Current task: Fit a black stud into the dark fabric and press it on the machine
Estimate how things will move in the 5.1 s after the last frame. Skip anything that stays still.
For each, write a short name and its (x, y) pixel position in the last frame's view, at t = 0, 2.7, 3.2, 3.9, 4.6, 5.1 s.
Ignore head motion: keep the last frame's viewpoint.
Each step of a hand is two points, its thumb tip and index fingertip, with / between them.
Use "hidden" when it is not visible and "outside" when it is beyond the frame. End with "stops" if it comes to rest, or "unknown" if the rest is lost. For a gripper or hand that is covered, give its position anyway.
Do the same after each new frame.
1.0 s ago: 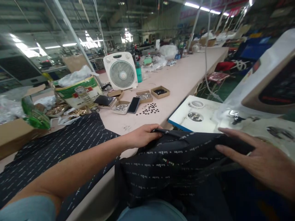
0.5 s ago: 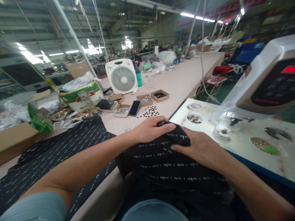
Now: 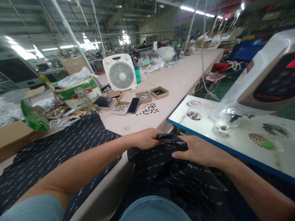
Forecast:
dark fabric piece with white lettering: (168, 163) (150, 155) (182, 177) (194, 200) (189, 200) (191, 198)
small black stud: hidden (156, 112) (185, 164) (195, 185) (191, 186) (195, 185)
left hand: (162, 143)/(164, 146) (177, 162)/(176, 159) (173, 170)/(177, 167) (188, 187)/(193, 184) (184, 189)/(187, 188) (183, 185)/(185, 184)
right hand: (175, 150)/(173, 148) (157, 111)/(157, 114) (187, 164)/(188, 160) (200, 186)/(198, 178) (198, 189)/(197, 175) (204, 189)/(203, 175)

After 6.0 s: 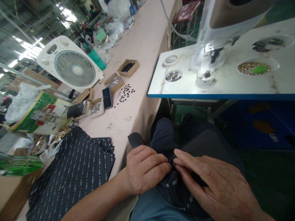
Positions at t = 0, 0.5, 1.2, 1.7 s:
dark fabric piece with white lettering: (174, 183) (174, 176) (172, 165) (168, 165)
left hand: (167, 170)/(170, 166) (162, 164)/(169, 165) (165, 163)/(163, 162) (176, 175)/(172, 164)
right hand: (186, 163)/(175, 152) (191, 167)/(175, 154) (185, 165)/(168, 148) (180, 162)/(165, 147)

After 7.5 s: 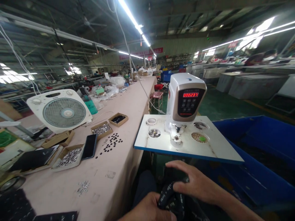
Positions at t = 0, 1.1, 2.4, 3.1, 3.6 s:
dark fabric piece with white lettering: (172, 198) (181, 211) (179, 154) (177, 155) (176, 157)
left hand: (178, 219)/(175, 216) (184, 188)/(177, 185) (177, 136)/(175, 137) (178, 136)/(173, 137) (173, 137)/(172, 137)
right hand: (172, 185)/(166, 165) (183, 182)/(186, 189) (179, 135)/(178, 138) (179, 133)/(177, 135) (180, 134)/(177, 134)

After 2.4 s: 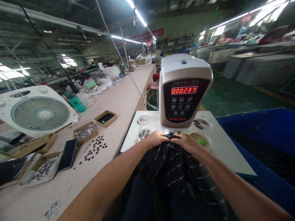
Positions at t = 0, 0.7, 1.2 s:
right hand: (172, 140)/(171, 142) (172, 137)/(170, 138) (175, 137)/(171, 136)

